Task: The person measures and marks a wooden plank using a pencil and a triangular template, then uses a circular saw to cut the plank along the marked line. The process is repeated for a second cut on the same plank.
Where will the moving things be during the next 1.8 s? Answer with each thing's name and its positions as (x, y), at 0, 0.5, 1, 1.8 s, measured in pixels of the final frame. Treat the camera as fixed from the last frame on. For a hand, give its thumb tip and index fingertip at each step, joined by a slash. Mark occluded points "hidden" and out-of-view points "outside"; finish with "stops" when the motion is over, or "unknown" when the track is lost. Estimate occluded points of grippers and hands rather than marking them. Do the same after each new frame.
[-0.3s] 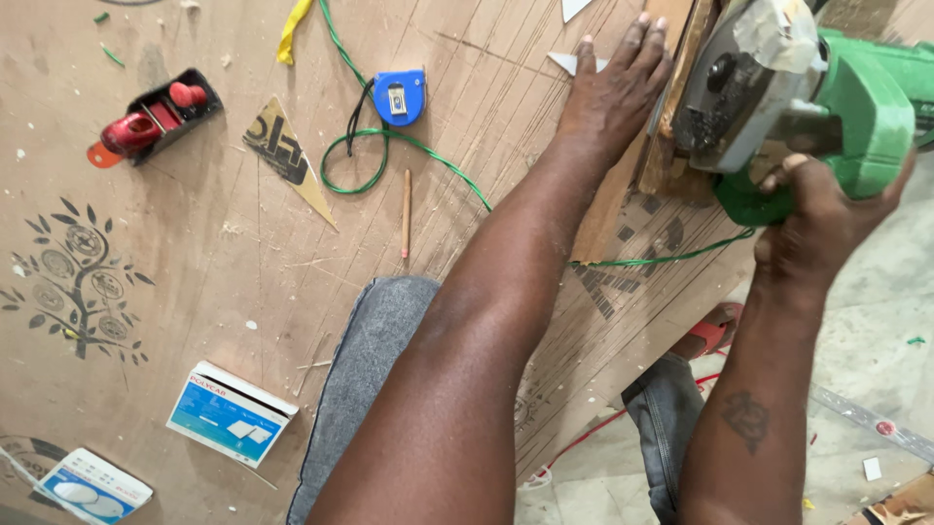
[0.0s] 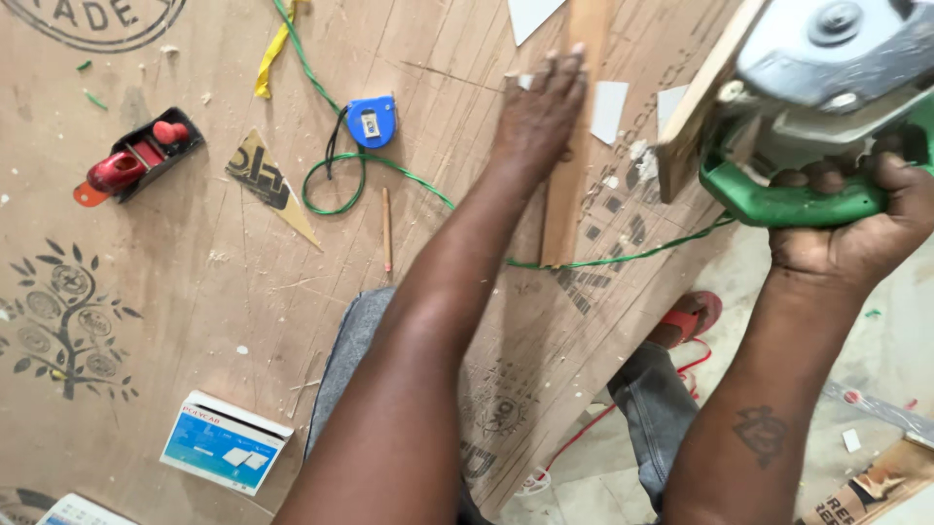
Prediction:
green circular saw: (810, 102) (819, 152) (843, 179) (790, 155)
narrow wooden plank: (575, 124) (591, 119) (510, 151) (510, 151)
small white triangular piece: (601, 108) (601, 108) (601, 108) (636, 52)
left hand: (562, 156)/(583, 69) (560, 145)/(581, 137) (586, 97)/(596, 83) (592, 80)/(594, 55)
right hand: (887, 169)/(878, 177) (850, 256)/(842, 259) (798, 270)/(793, 266) (768, 245)/(761, 228)

